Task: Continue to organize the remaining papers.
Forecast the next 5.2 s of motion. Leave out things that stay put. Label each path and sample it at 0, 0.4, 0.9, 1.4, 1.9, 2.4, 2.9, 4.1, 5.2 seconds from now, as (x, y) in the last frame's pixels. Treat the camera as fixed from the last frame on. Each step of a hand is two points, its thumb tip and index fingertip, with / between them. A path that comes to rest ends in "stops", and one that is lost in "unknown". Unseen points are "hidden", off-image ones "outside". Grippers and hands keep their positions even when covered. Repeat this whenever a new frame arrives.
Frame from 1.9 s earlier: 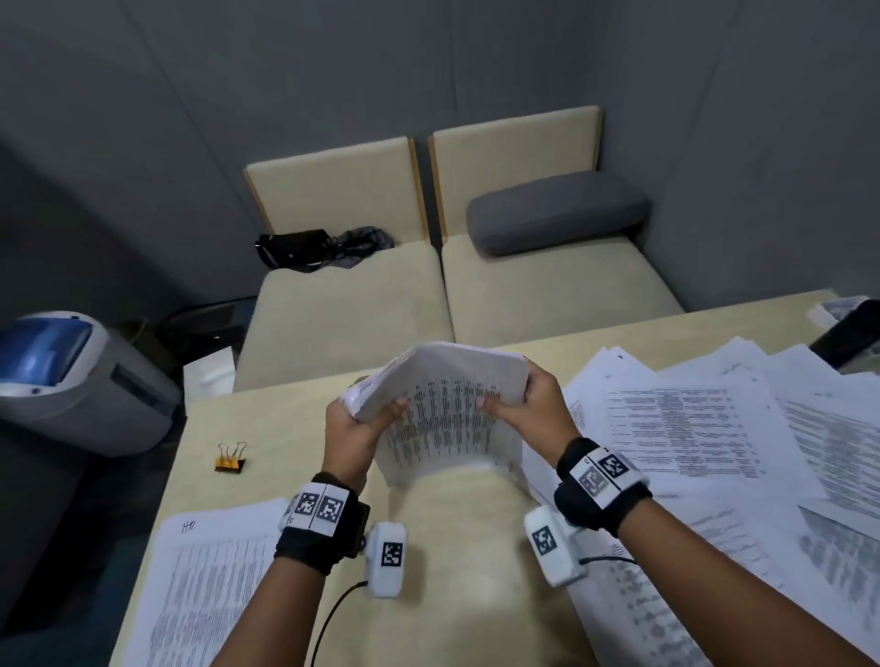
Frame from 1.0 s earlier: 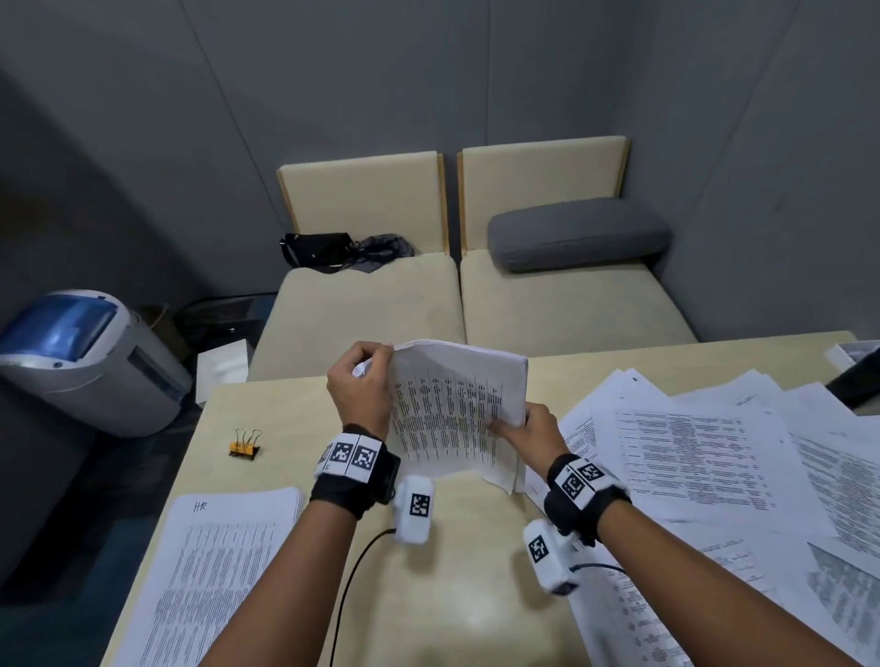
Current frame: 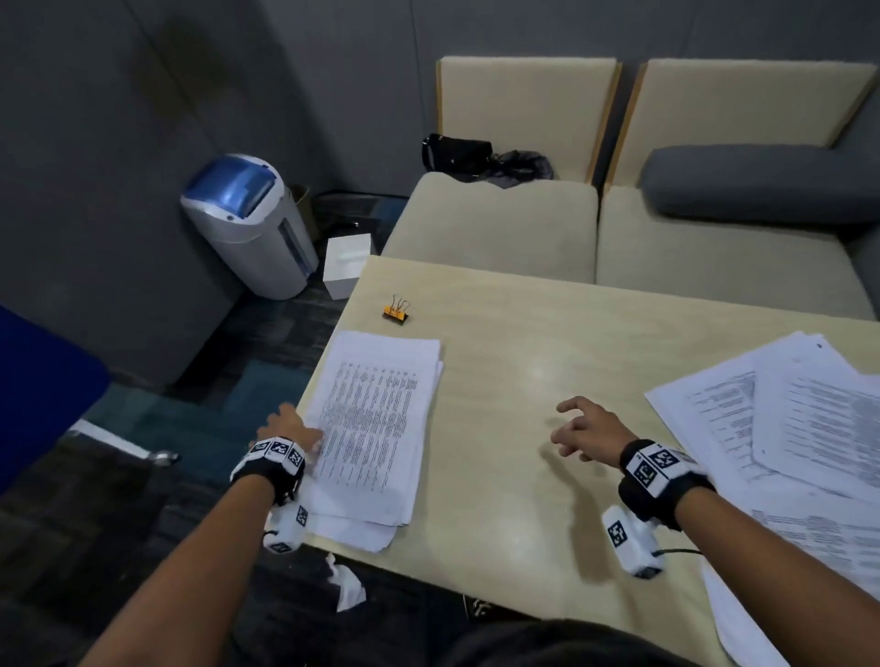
stack of printed papers: (371, 426) (369, 379) stops
bunch of loose printed sheets: (818, 433) (818, 433) (818, 433) (841, 442) (771, 482) (769, 544) (742, 494) (856, 337) outside
left hand: (319, 435)/(292, 419) (515, 397)/(513, 383) (741, 409)/(732, 384) (763, 370)/(727, 338) (784, 424)/(758, 407) (786, 504)/(767, 484) (748, 434)/(729, 402) (830, 351)/(854, 316) outside
right hand: (554, 436)/(554, 413) (789, 502)/(787, 488) outside outside outside outside outside outside outside

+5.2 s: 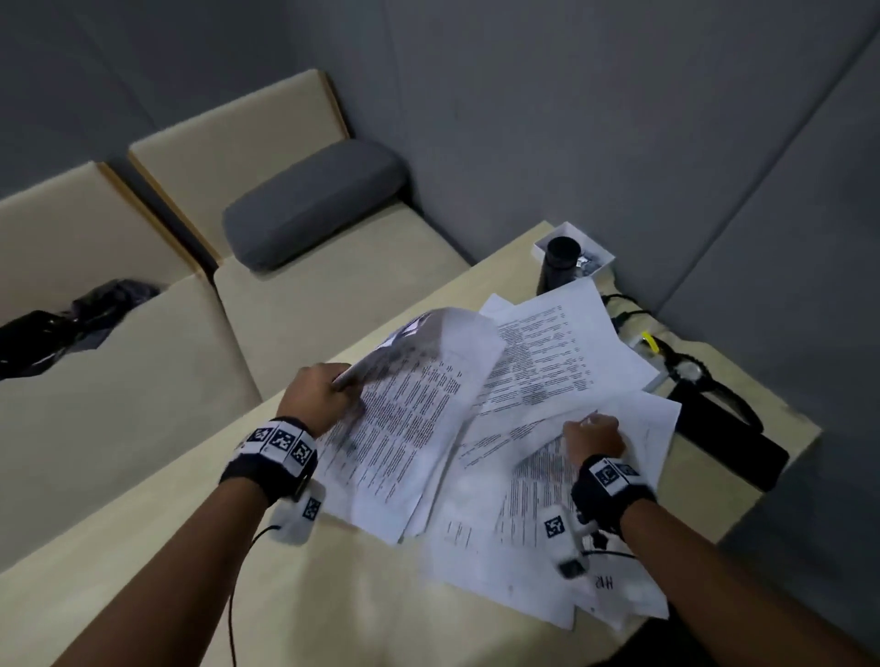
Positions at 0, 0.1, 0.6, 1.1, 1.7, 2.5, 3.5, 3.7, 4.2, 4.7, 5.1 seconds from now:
bunch of loose printed sheets: (406, 419) (434, 396) (475, 441) (377, 471) (324, 571) (239, 504) (317, 484) (350, 535) (350, 551) (350, 569) (361, 564)
left hand: (351, 392)/(348, 407) (390, 365)/(389, 371) (453, 392)/(460, 387) (334, 460)/(327, 471) (302, 555)/(296, 566) (174, 569)/(149, 538) (243, 510)/(244, 530) (295, 527)/(289, 543) (306, 573)/(294, 585) (287, 557)/(300, 558) (319, 581)/(301, 594)
right hand: (568, 428)/(584, 422) (569, 429)/(590, 429) (559, 391)/(592, 410) (542, 434)/(546, 427) (459, 419)/(457, 397) (281, 499)/(333, 414) (531, 454)/(529, 437) (537, 450)/(563, 429) (464, 403)/(474, 371) (408, 534)/(415, 489) (558, 466)/(553, 459)

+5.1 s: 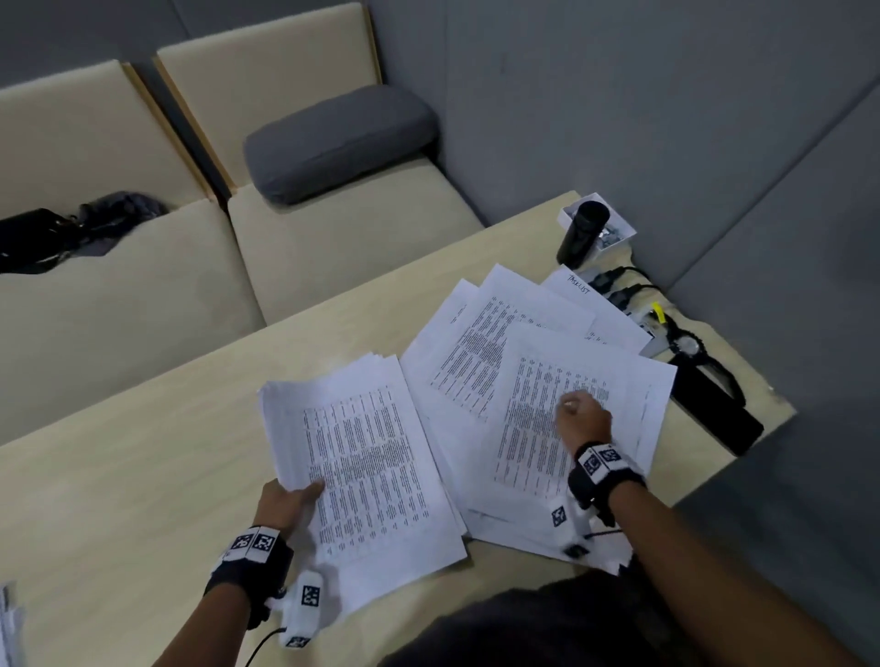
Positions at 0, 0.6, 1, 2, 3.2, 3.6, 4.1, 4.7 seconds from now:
bunch of loose printed sheets: (364, 474) (365, 482) (363, 465) (378, 469) (291, 409) (270, 422) (288, 390) (361, 407)
left hand: (325, 482)/(306, 493) (326, 484)/(307, 493) (317, 468)/(298, 471) (315, 470)/(312, 478) (232, 431)/(220, 414) (258, 434)/(232, 418) (256, 415)/(254, 419) (316, 392)/(311, 401)
right hand: (559, 409)/(555, 403) (569, 392)/(584, 375) (578, 310)/(581, 277) (427, 405)/(429, 392) (326, 394)/(329, 361) (326, 420)/(319, 394) (368, 432)/(362, 409) (542, 306)/(575, 298)

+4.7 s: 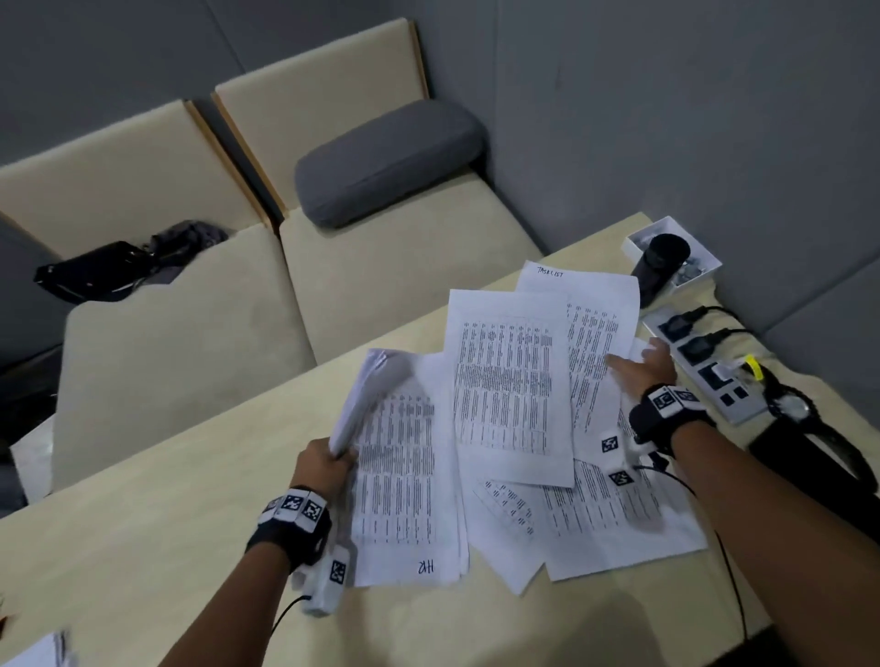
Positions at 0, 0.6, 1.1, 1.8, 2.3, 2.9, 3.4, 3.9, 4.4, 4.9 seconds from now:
bunch of loose printed sheets: (399, 468) (401, 504) (369, 541) (355, 566) (379, 548) (375, 555) (382, 566) (389, 562) stops
left hand: (351, 451)/(347, 461) (360, 491)/(348, 506) (331, 545)/(314, 556) (275, 542)/(327, 537) (328, 562)/(320, 571) (326, 563)/(321, 570) (337, 537)/(331, 543) (347, 555)/(333, 555) stops
right hand: (604, 356)/(645, 344) (551, 391)/(559, 382) (496, 355)/(516, 314) (427, 537)/(429, 522) (539, 467)/(573, 418) (500, 398)/(512, 375) (418, 534)/(435, 476) (575, 436)/(662, 437) (522, 452)/(612, 430) (543, 459)/(625, 446)

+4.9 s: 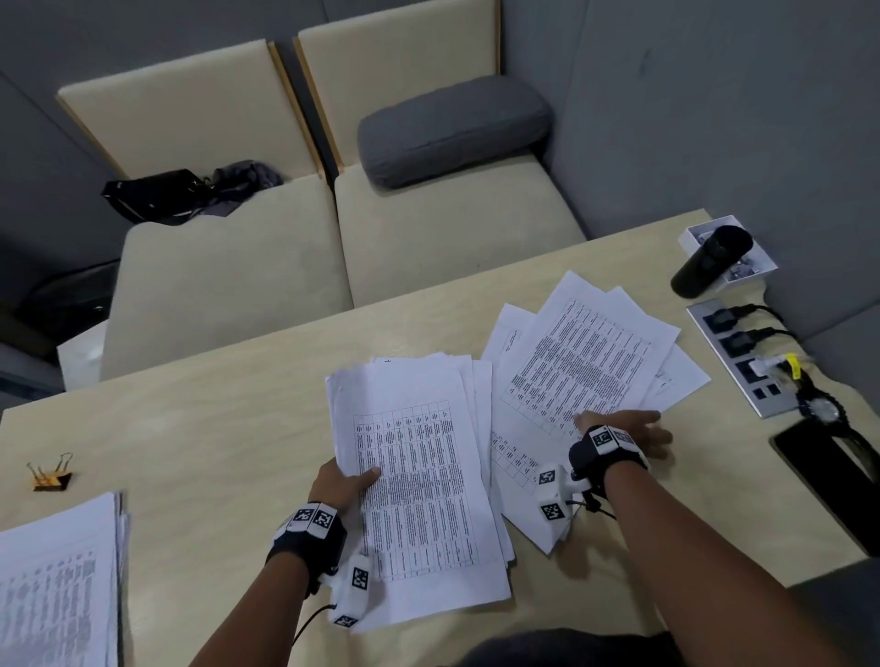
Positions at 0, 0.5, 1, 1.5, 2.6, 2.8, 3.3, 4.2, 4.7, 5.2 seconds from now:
bunch of loose printed sheets: (417, 488) (415, 487) (401, 490) (440, 482) (240, 484) (225, 500) (244, 497) (197, 468) (257, 459) (327, 417)
left hand: (382, 472)/(365, 470) (381, 471)/(366, 471) (360, 470)/(352, 472) (373, 454)/(376, 456) (175, 475)/(154, 425) (147, 480)/(153, 436) (176, 467)/(167, 438) outside/(101, 387) (107, 475)/(166, 451) (227, 416)/(266, 437)
right hand: (574, 418)/(654, 418) (569, 413)/(607, 404) (575, 311)/(590, 264) (483, 472)/(499, 422) (270, 455)/(292, 401) (250, 472)/(289, 400) (266, 471)/(289, 425) (236, 425)/(242, 412) (310, 453)/(321, 430) (348, 412)/(390, 403)

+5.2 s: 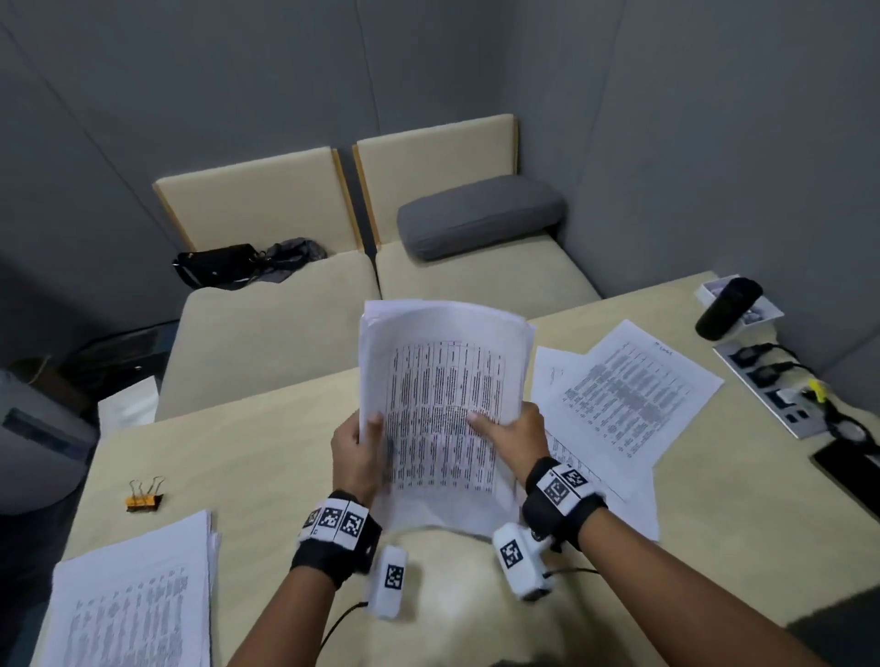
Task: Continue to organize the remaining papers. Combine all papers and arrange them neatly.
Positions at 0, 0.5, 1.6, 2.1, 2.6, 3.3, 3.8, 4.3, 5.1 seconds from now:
bunch of loose printed sheets: (443, 415) (582, 417) (603, 453) (581, 475) (494, 497) (366, 423) (391, 441) (302, 498) outside
left hand: (379, 402)/(387, 435) (543, 402)/(523, 407) (568, 446)/(529, 424) (545, 462)/(515, 457) (457, 493)/(428, 487) (313, 434)/(314, 434) (357, 477)/(340, 462) (244, 488)/(241, 497) outside
right hand: (460, 412)/(487, 410) (602, 403)/(614, 392) (630, 439)/(682, 410) (605, 451)/(621, 440) (517, 470)/(505, 435) (397, 413)/(407, 394) (413, 462)/(419, 444) (323, 498)/(338, 465) (257, 649)/(291, 596)

